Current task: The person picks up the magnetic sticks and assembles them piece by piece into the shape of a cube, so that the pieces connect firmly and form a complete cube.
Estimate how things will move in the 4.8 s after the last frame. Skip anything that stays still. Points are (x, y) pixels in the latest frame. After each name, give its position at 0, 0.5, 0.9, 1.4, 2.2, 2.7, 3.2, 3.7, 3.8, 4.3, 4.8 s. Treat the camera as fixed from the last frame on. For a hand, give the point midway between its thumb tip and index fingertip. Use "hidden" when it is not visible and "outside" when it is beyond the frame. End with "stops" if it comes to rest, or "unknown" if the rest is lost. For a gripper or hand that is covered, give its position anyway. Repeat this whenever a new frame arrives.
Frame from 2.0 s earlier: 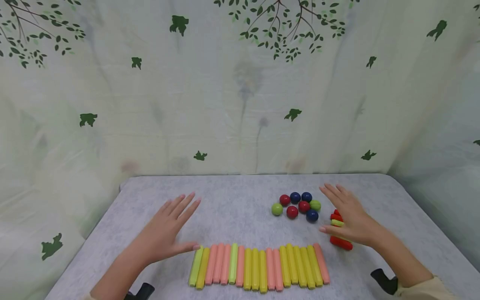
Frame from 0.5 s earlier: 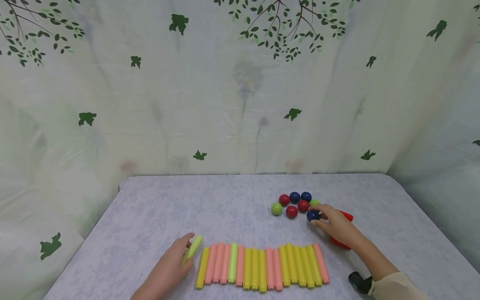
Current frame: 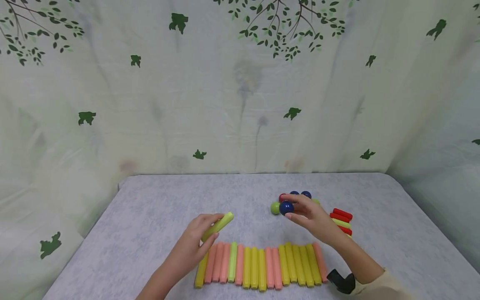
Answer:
light green magnetic stick: (217, 227) (240, 231) (236, 227) (232, 224) (235, 231) (240, 236) (237, 250) (232, 246) (229, 245) stops
blue ball: (287, 208) (262, 218) (256, 211) (241, 202) (240, 207) (247, 212) (241, 222) (229, 220) (227, 219) stops
pink magnetic stick: (321, 262) (321, 262) (321, 262) (320, 262) (293, 225) (273, 217) (268, 222) (257, 217) (254, 215) stops
red ball: (291, 210) (291, 210) (291, 210) (291, 210) (291, 210) (291, 210) (291, 210) (291, 210) (291, 210) (293, 214) (283, 206)
left hand: (214, 225) (235, 233) (233, 227) (226, 218) (228, 222) (234, 227) (239, 221) (236, 215) (233, 214) stops
right hand: (276, 207) (255, 218) (278, 218) (304, 250) (284, 226) (265, 217) (260, 222) (274, 208) (279, 205) (281, 216) (275, 206)

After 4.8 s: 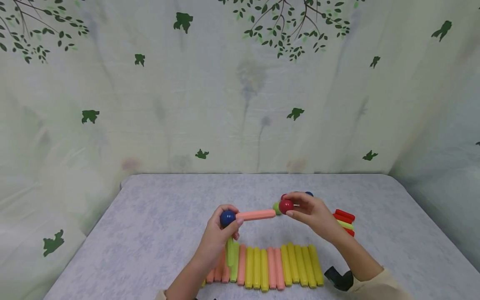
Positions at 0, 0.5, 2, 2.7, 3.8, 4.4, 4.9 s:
light green magnetic stick: (230, 247) (231, 248) (233, 248) (251, 226) (260, 232) (259, 230) (259, 228)
blue ball: (228, 218) (227, 219) (225, 219) (230, 210) (237, 230) stops
pink magnetic stick: (256, 215) (255, 216) (252, 213) (249, 196) (241, 210) (239, 209) (237, 209)
red ball: (286, 206) (283, 213) (279, 207) (268, 181) (246, 187) (242, 184) (238, 186)
yellow magnetic stick: (316, 265) (316, 265) (292, 231) (283, 194) (264, 190) (264, 189) (259, 187)
left hand: (234, 214) (234, 214) (230, 212) (233, 206) (238, 191) (242, 184) (239, 184)
right hand: (278, 206) (279, 212) (281, 228) (272, 196) (255, 190) (266, 196) (269, 203)

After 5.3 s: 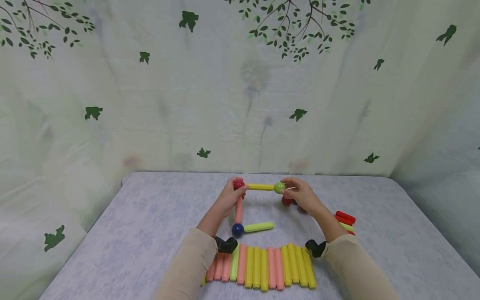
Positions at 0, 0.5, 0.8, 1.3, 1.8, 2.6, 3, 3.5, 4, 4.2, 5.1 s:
green ball: (280, 188) (278, 191) (277, 194) stops
red ball: (287, 201) (287, 201) (287, 201) (287, 201) (286, 200) (283, 221) (280, 230) stops
yellow magnetic stick: (309, 268) (309, 268) (309, 268) (309, 268) (309, 268) (309, 268) (309, 268) (315, 271) (294, 213) (285, 208) (279, 214)
left hand: (237, 183) (234, 185) (233, 192) (236, 196) (248, 230) (249, 227) (246, 229) (237, 215) stops
right hand: (272, 186) (271, 190) (270, 192) (272, 196) (276, 199) (275, 219) (291, 241) (296, 253) (286, 199) (278, 195) (270, 198)

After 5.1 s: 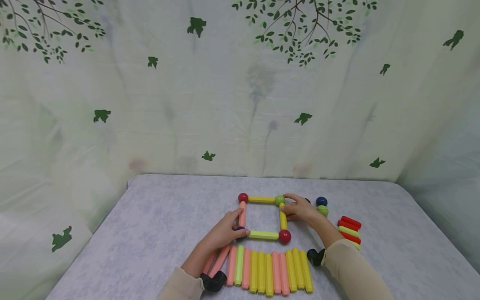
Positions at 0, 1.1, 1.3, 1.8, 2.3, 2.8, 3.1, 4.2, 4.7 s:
yellow magnetic stick: (205, 272) (205, 272) (205, 272) (198, 266) (200, 234) (228, 205) (245, 196) (266, 203) (261, 201)
short red magnetic stick: (350, 251) (350, 251) (350, 251) (348, 252) (333, 229) (296, 214) (283, 219) (280, 223) (277, 222)
left hand: (240, 219) (219, 208) (209, 222) (199, 260) (199, 224) (221, 199) (238, 192) (253, 196) (244, 199)
right hand: (274, 201) (312, 209) (326, 225) (333, 252) (320, 228) (286, 210) (273, 215) (265, 212) (258, 205)

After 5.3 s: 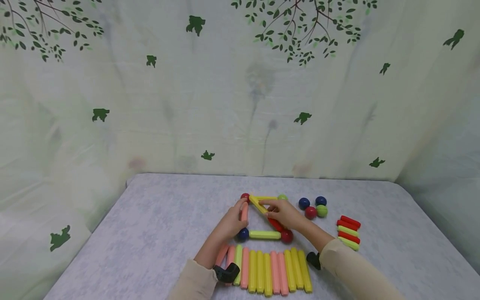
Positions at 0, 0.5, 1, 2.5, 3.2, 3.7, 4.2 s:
pink magnetic stick: (209, 261) (209, 261) (209, 261) (209, 261) (214, 247) (243, 211) (248, 209)
red ball: (311, 212) (311, 212) (311, 212) (311, 212) (310, 215) (298, 202) (273, 193)
left hand: (241, 209) (241, 209) (241, 211) (214, 234) (215, 234) (237, 204) (242, 202)
right hand: (255, 209) (254, 211) (259, 207) (304, 211) (300, 214) (289, 201) (265, 192)

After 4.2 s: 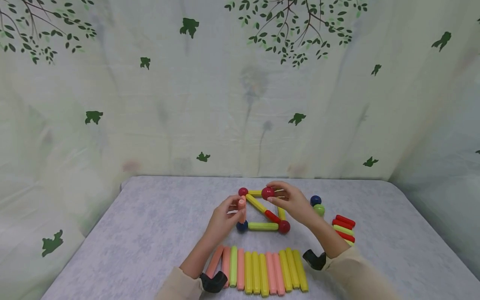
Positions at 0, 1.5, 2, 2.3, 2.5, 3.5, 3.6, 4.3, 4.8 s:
red ball: (268, 193) (241, 196) stops
yellow magnetic stick: (301, 271) (301, 271) (303, 268) (294, 232) (285, 214) (268, 196) stops
blue ball: (300, 203) (300, 203) (300, 203) (300, 203) (300, 203) hidden hidden (300, 203) (292, 192)
left hand: (238, 203) (236, 199) (237, 199) (237, 199) (237, 200) (250, 198) stops
right hand: (260, 193) (280, 233) (288, 260) (281, 228) (276, 215) (261, 196) (267, 192) (288, 202) (284, 190)

